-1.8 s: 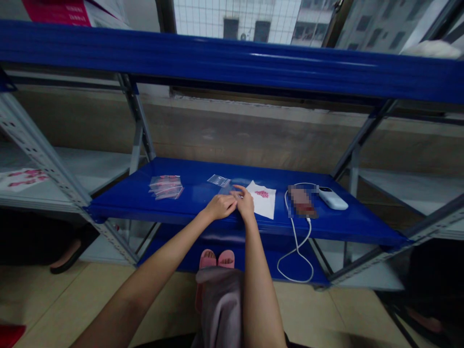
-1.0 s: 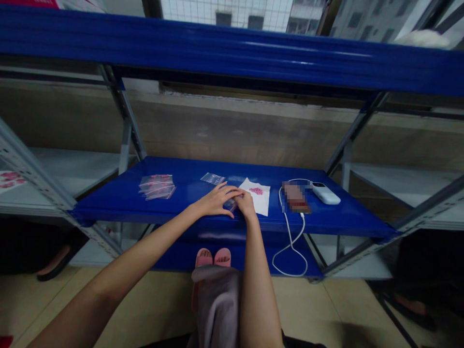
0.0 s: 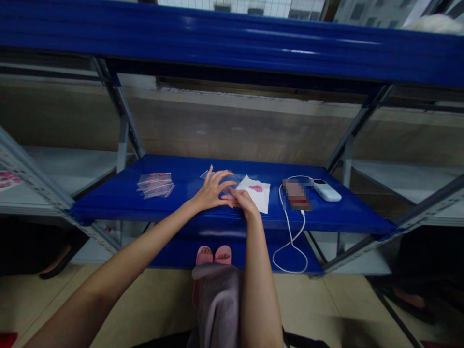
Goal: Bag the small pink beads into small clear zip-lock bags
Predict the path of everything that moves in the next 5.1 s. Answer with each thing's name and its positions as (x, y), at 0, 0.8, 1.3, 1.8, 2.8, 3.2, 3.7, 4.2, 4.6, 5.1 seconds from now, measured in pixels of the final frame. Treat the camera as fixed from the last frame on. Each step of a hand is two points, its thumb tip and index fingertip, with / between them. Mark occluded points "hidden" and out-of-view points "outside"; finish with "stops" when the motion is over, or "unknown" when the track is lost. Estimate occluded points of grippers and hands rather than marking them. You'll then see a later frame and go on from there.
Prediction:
small clear zip-lock bag: (229, 193) (229, 180) (228, 180) (228, 185) (222, 186) stops
left hand: (233, 201)/(234, 186) (226, 192)/(226, 193) (228, 200)/(230, 192) (228, 200)/(238, 187) (225, 193)/(223, 181) (225, 194)/(223, 181) (224, 194)/(222, 181) (225, 195)/(222, 182) (224, 193)/(224, 178) (225, 193)/(224, 177)
right hand: (229, 188)/(223, 192) (230, 186)/(227, 196) (224, 192)/(222, 192) (226, 195)/(222, 199) (259, 187)/(257, 184) (260, 191)/(261, 190) (260, 191)/(261, 191) (247, 181)/(246, 181) (225, 183)/(223, 183) (259, 185)/(259, 183)

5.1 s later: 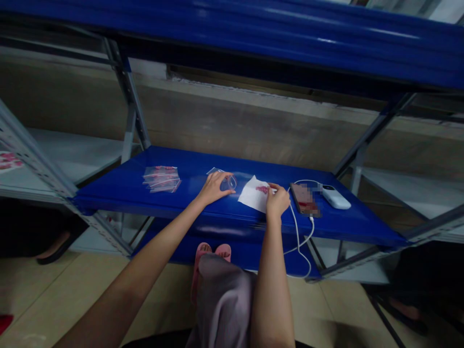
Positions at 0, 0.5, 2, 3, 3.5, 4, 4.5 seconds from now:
right hand: (269, 187)/(268, 184) (271, 194)/(272, 192) (268, 194)/(268, 192) (236, 179)/(234, 181) (267, 183)/(266, 180) (274, 192)/(274, 190) (272, 193)/(273, 192)

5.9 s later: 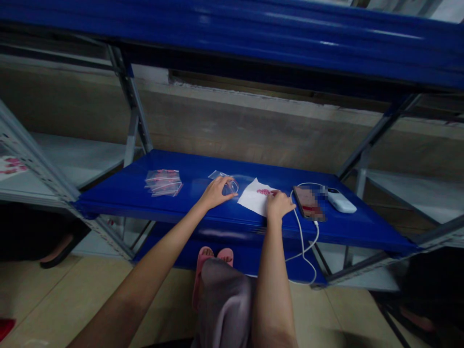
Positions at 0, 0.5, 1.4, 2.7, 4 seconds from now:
right hand: (272, 195)/(273, 194) (271, 195)/(272, 195) (247, 179)/(244, 179) (260, 181)/(258, 182) (268, 194)/(269, 194)

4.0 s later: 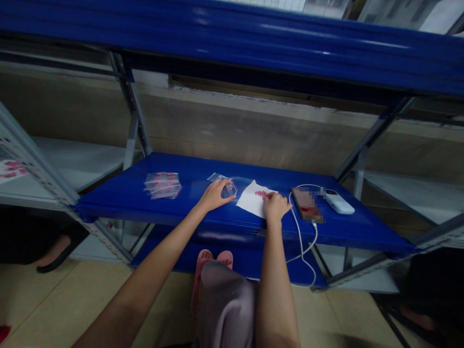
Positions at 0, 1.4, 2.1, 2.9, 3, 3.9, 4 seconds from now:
right hand: (267, 196)/(268, 196) (266, 198)/(268, 196) (243, 185)/(242, 186) (265, 197)/(265, 193) stops

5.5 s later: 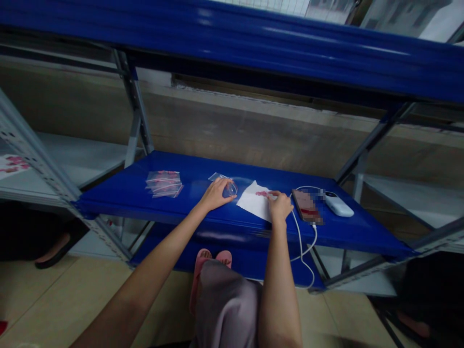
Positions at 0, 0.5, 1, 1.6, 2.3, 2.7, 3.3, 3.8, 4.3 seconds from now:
small clear zip-lock bag: (230, 189) (230, 190) (230, 190) (230, 189) (227, 198) (225, 198) (223, 199) (218, 201) (212, 202)
left hand: (234, 196)/(232, 184) (234, 196)/(233, 184) (234, 197)/(233, 184) (234, 197)/(233, 184) (234, 198)/(234, 186) (232, 186)/(233, 189) (228, 187)/(229, 189) (223, 186)/(224, 192) (217, 185)/(218, 193)
right hand: (269, 195)/(269, 193) (266, 195)/(267, 193) (266, 194)/(266, 194) (255, 187)/(254, 187) (235, 190)/(232, 190) (232, 189)/(234, 185) (229, 192)/(230, 195) (225, 192)/(224, 195) (219, 195)/(218, 196)

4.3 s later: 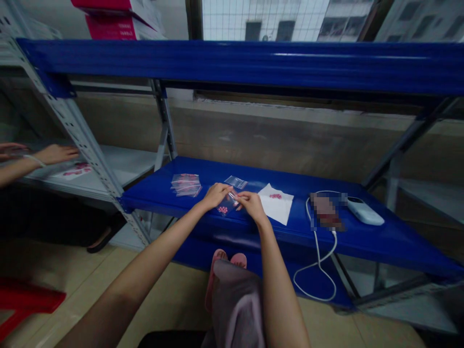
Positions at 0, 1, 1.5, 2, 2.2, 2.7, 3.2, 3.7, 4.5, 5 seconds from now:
small clear zip-lock bag: (228, 203) (190, 186) (187, 183) stops
small clear zip-lock bag: (236, 182) (236, 182) (235, 180) (243, 184) (247, 186) (251, 215) (266, 253) (269, 237) (256, 172) (253, 186)
left hand: (233, 187)/(233, 195) (193, 182)/(195, 183) (246, 188)/(244, 183) unknown
right hand: (234, 197)/(234, 197) (237, 202)/(233, 204) (249, 198)/(244, 199) (250, 198)/(245, 199) (250, 196)/(246, 196) (253, 209)/(247, 210) (263, 241)/(257, 236) (265, 230)/(258, 225) (253, 185)/(248, 183) (254, 197)/(248, 195)

